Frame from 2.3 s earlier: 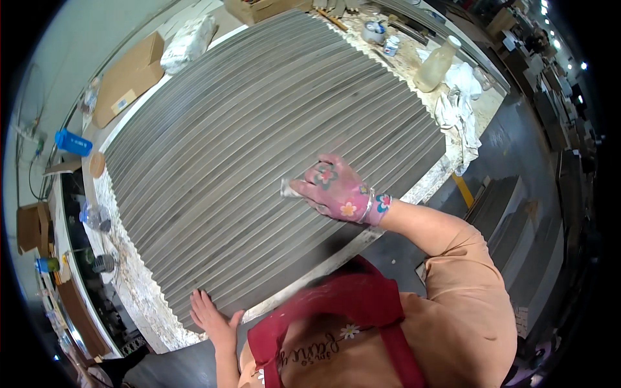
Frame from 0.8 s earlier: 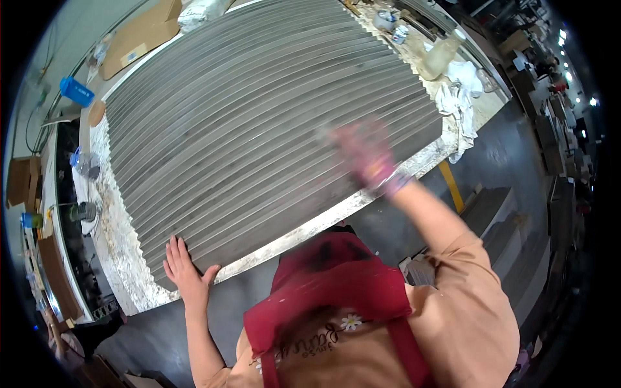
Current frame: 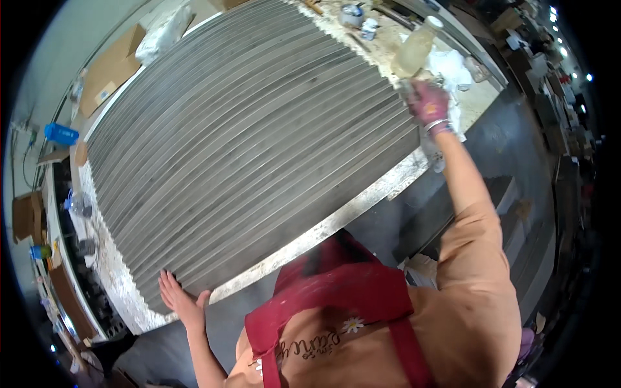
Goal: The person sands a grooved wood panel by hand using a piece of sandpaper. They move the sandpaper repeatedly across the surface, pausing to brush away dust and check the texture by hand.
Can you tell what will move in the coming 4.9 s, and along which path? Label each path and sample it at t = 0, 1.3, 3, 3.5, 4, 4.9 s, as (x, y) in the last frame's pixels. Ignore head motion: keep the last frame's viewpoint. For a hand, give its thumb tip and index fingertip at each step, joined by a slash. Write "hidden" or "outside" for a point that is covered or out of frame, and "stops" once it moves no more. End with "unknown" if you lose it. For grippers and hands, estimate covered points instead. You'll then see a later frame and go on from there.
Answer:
folded gray sandpaper: (405, 89) (425, 116) (209, 269) (242, 161) (381, 56) (202, 164)
left hand: (209, 292)/(167, 274) (211, 288)/(167, 270) (216, 286)/(171, 269) (203, 293)/(167, 274) (119, 199)/(105, 191) (122, 186)/(112, 180)
right hand: (407, 97)/(407, 82) (423, 129)/(426, 111) (239, 252)/(224, 245) (263, 159)/(257, 149) (374, 63)/(373, 47) (223, 156)/(219, 149)

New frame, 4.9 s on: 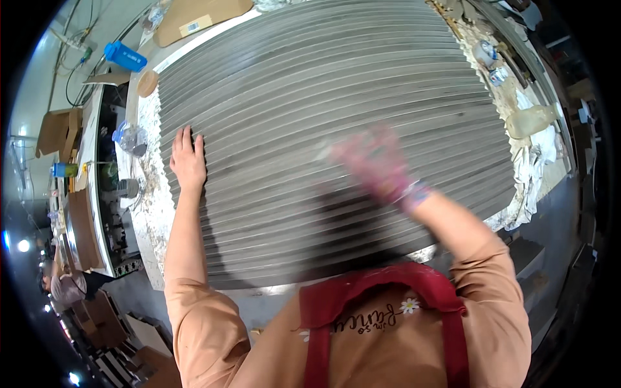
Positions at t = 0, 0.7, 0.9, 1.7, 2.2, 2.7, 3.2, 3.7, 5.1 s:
folded gray sandpaper: (327, 151) (473, 91) (499, 92) (466, 78) (479, 78) (334, 83) (430, 60) (469, 56) (477, 90)
left hand: (200, 137)/(187, 126) (201, 128)/(191, 117) (206, 126)/(195, 116) (205, 123)/(193, 108) (230, 98)/(216, 86) (228, 97)/(215, 86) (217, 103)/(207, 92) (221, 102)/(210, 91) (220, 99)/(211, 88)
right hand: (355, 152)/(351, 143) (490, 108)/(489, 97) (493, 102)/(493, 90) (478, 92)/(477, 78) (475, 88)/(475, 72) (352, 97)/(342, 87) (431, 78)/(429, 61) (465, 61)/(464, 52) (479, 106)/(476, 85)

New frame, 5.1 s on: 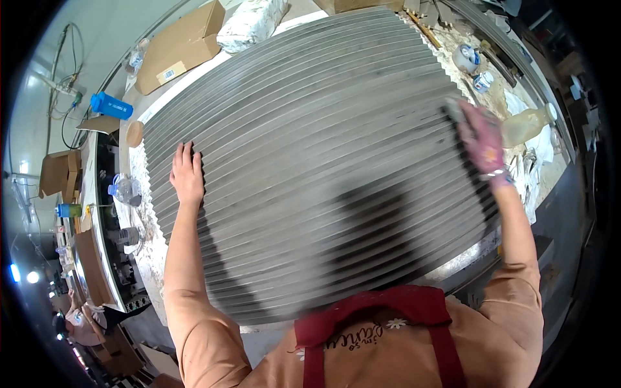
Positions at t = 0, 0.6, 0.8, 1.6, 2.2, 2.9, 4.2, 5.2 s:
folded gray sandpaper: (453, 108) (426, 55) (419, 62) (395, 51) (427, 45) (425, 41) (310, 64) (294, 58)
left hand: (197, 156)/(188, 144) (185, 167)/(178, 154) (185, 165)/(178, 152) (193, 160)/(185, 149) (183, 163)/(171, 155) (180, 168)/(169, 159) (175, 170)/(167, 161) (175, 170)/(167, 162)
right hand: (457, 125)/(451, 103) (417, 66)/(413, 56) (438, 68)/(431, 54) (409, 68)/(395, 51) (421, 51)/(416, 39) (419, 48)/(417, 40) (330, 75)/(313, 64) (314, 65)/(298, 56)

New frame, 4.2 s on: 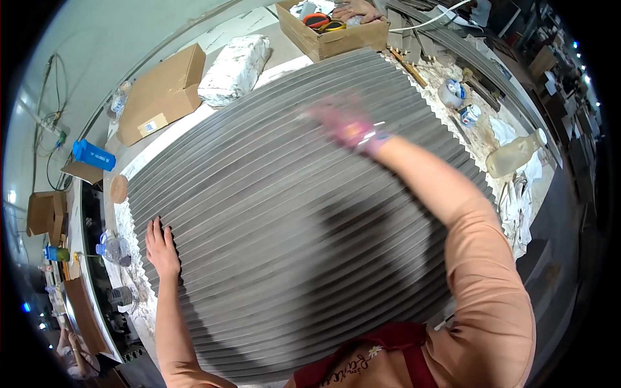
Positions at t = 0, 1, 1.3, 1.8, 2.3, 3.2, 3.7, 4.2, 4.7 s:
folded gray sandpaper: (304, 115) (287, 109) (383, 49) (406, 60) (271, 95) (381, 43) (397, 52) (388, 48) (340, 64)
right hand: (325, 127)/(307, 115) (309, 117)/(291, 107) (383, 57)/(378, 49) (403, 62)/(401, 56) (279, 100)/(278, 90) (382, 46)/(381, 43) (398, 59)/(397, 49) (392, 53)/(388, 43) (348, 74)/(343, 65)

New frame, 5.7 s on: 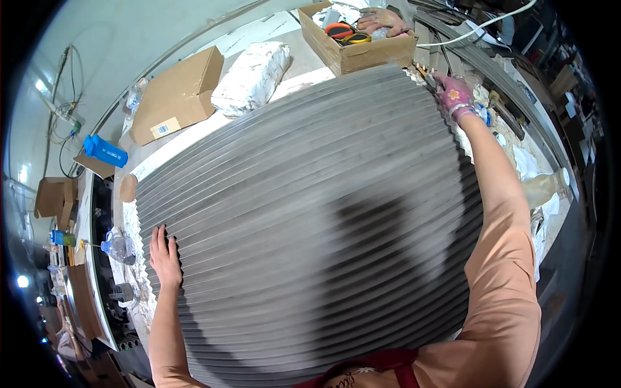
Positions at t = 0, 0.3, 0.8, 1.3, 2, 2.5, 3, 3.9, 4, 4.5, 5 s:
folded gray sandpaper: (431, 81) (392, 75) (247, 117) (231, 126) (451, 97) (355, 121) (364, 124) (243, 148) (204, 194) (263, 136) (220, 130)
left hand: (171, 241)/(162, 228) (173, 240)/(162, 227) (175, 240)/(164, 228) (174, 241)/(163, 230) (172, 237)/(163, 224) (175, 235)/(164, 223) (180, 234)/(168, 222) (170, 228)/(156, 211) (157, 227)/(147, 212) stops
right hand: (436, 90)/(429, 77) (392, 85)/(386, 76) (248, 124)/(254, 115) (242, 128)/(245, 123) (457, 101)/(454, 94) (375, 134)/(363, 114) (378, 136)/(371, 113) (270, 161)/(268, 152) (225, 192)/(215, 184) (268, 148)/(257, 135) (225, 147)/(225, 135)

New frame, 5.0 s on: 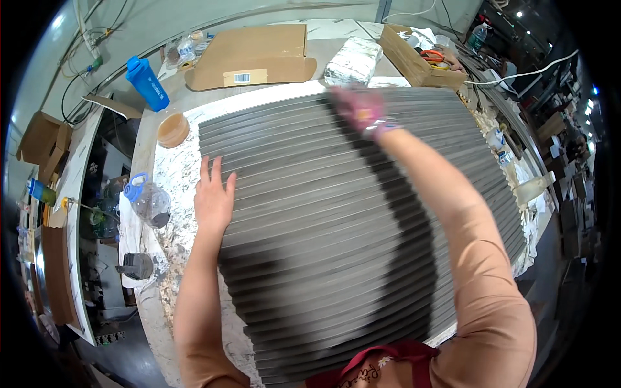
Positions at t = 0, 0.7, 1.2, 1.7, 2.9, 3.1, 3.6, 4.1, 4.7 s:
folded gray sandpaper: (330, 94) (287, 115) (307, 131) (380, 119) (381, 122) (320, 144) (272, 168) (275, 200) (400, 169)
right hand: (333, 111)/(331, 101) (311, 120)/(304, 109) (327, 139)/(314, 126) (385, 131)/(377, 117) (382, 137)/(376, 122) (344, 163)/(336, 147) (302, 180)/(291, 161) (308, 205)/(300, 185) (407, 188)/(401, 169)

